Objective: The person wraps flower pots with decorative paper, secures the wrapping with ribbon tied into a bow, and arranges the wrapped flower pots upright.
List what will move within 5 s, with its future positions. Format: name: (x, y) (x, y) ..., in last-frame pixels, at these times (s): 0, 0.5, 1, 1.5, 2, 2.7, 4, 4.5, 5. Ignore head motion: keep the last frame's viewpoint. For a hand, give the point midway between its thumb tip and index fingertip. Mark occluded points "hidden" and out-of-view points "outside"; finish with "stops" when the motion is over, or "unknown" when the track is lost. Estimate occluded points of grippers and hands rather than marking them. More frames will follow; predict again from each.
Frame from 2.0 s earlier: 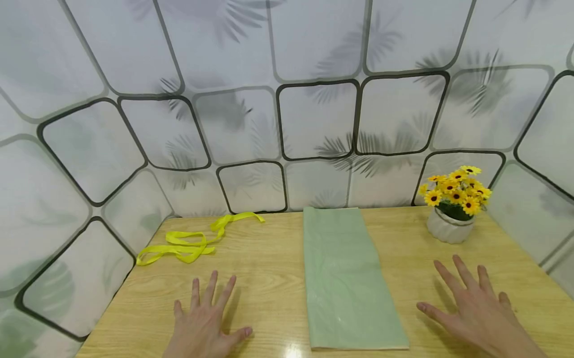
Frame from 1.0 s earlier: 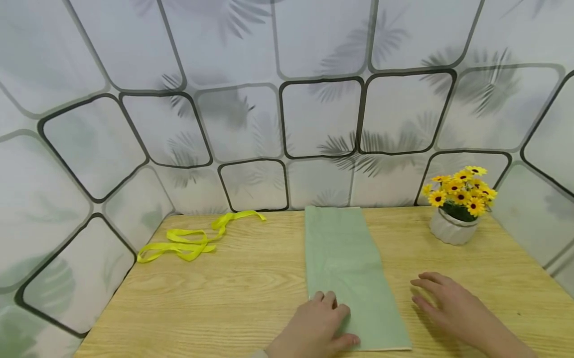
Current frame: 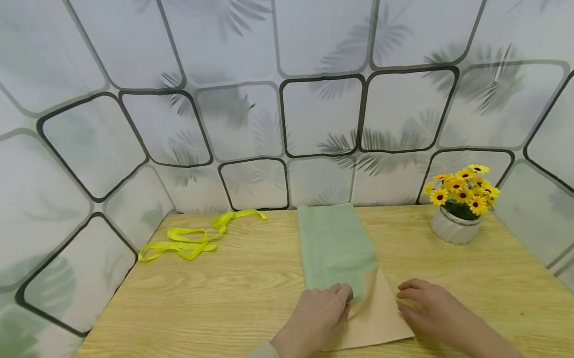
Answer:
left hand: (347, 302) (343, 289) (334, 284) (318, 273) (302, 285) (277, 311) (290, 307) stops
right hand: (395, 306) (380, 322) (379, 322) (389, 325) (400, 326) (411, 326) (417, 316) (426, 287) (473, 235)

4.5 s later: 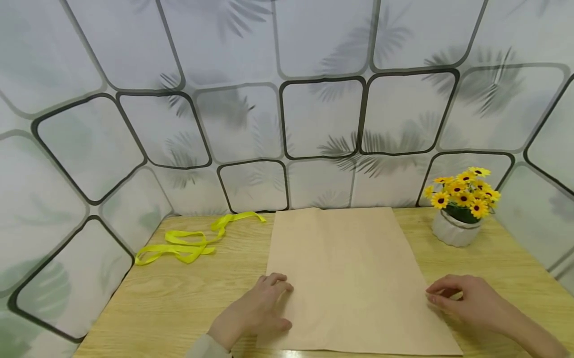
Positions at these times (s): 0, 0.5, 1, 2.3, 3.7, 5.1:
white pot of yellow flowers: (460, 209) (460, 209) (459, 209) (457, 212) (388, 215) (319, 223)
right hand: (428, 291) (474, 238) (469, 225) (461, 218) (391, 225) (326, 233)

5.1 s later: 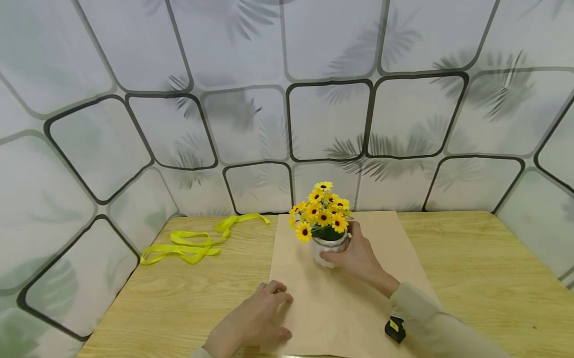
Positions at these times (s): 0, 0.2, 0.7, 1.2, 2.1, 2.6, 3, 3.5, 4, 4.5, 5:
white pot of yellow flowers: (325, 226) (318, 227) (308, 229) (313, 235) (314, 237) (314, 235) (313, 234) (300, 231) (295, 231) (292, 232) (291, 236)
left hand: (293, 319) (292, 319) (292, 318) (292, 319) (316, 253) (323, 246) (323, 244) (312, 241) (305, 243) (303, 244) (309, 241)
right hand: (331, 236) (326, 237) (318, 239) (322, 244) (347, 248) (346, 247) (347, 247) (331, 242) (326, 239) (323, 239) (321, 235)

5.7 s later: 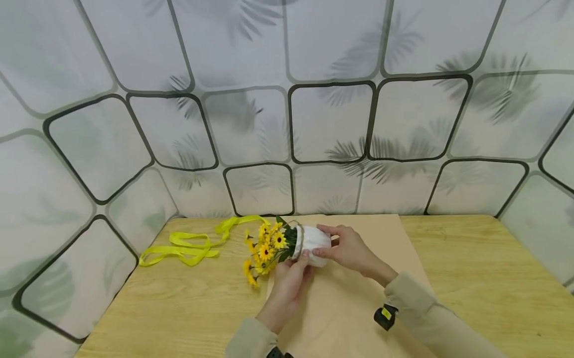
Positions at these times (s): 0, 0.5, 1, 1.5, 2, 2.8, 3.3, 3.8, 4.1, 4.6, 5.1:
white pot of yellow flowers: (286, 247) (280, 248) (278, 251) (289, 243) (294, 247) (299, 248) (299, 248) (298, 248) (299, 248) (300, 249) (304, 249)
left hand: (308, 250) (301, 253) (299, 259) (297, 261) (296, 248) (300, 247) (302, 246) (301, 246) (301, 246) (303, 246) (307, 249)
right hand: (315, 238) (309, 238) (304, 241) (303, 243) (306, 241) (400, 246) (414, 262) (416, 256) (418, 249) stops

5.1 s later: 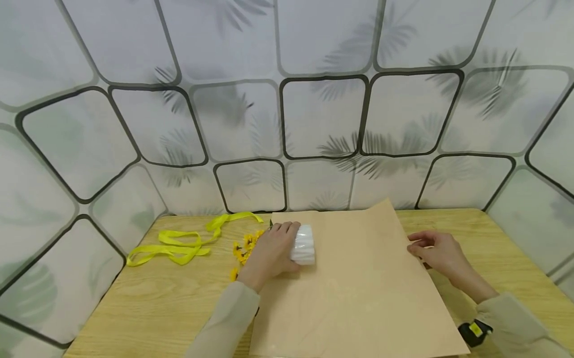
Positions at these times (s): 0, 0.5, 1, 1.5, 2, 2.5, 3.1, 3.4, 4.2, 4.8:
green and tan wrapping paper: (340, 281) (339, 282) (339, 282) (342, 281) (341, 278) (331, 282) (316, 283) (315, 279) (308, 276) (295, 274)
white pot of yellow flowers: (297, 246) (299, 248) (297, 251) (297, 249) (297, 250) (297, 250) (295, 250) (246, 279) stops
left hand: (300, 246) (302, 245) (298, 248) (298, 245) (296, 247) (297, 247) (295, 237) (298, 230) (287, 240) (262, 246)
right hand: (406, 243) (405, 242) (405, 238) (400, 224) (385, 212) (350, 213) (321, 223) (311, 223) (310, 226) (322, 233)

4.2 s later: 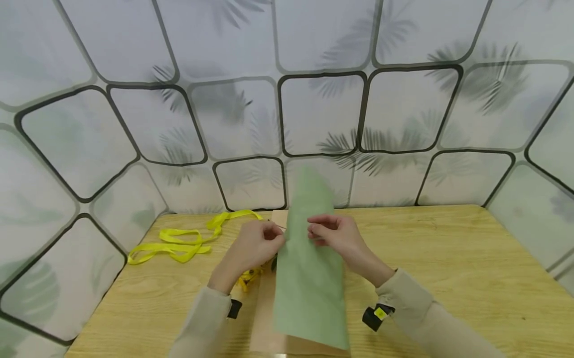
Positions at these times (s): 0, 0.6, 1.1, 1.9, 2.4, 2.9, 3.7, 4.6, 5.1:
green and tan wrapping paper: (308, 273) (295, 272) (291, 273) (285, 268) (292, 257) (294, 256) (317, 264) (308, 269) (306, 269)
white pot of yellow flowers: (250, 274) (250, 274) (250, 274) (246, 255) (244, 244) (245, 239) (291, 225) stops
left hand: (286, 238) (261, 244) (254, 247) (263, 233) (294, 246) (292, 251) (313, 258) (247, 271) (248, 268)
right hand: (309, 223) (321, 230) (310, 236) (306, 240) (301, 246) (297, 245) (321, 257) (322, 262) (317, 262)

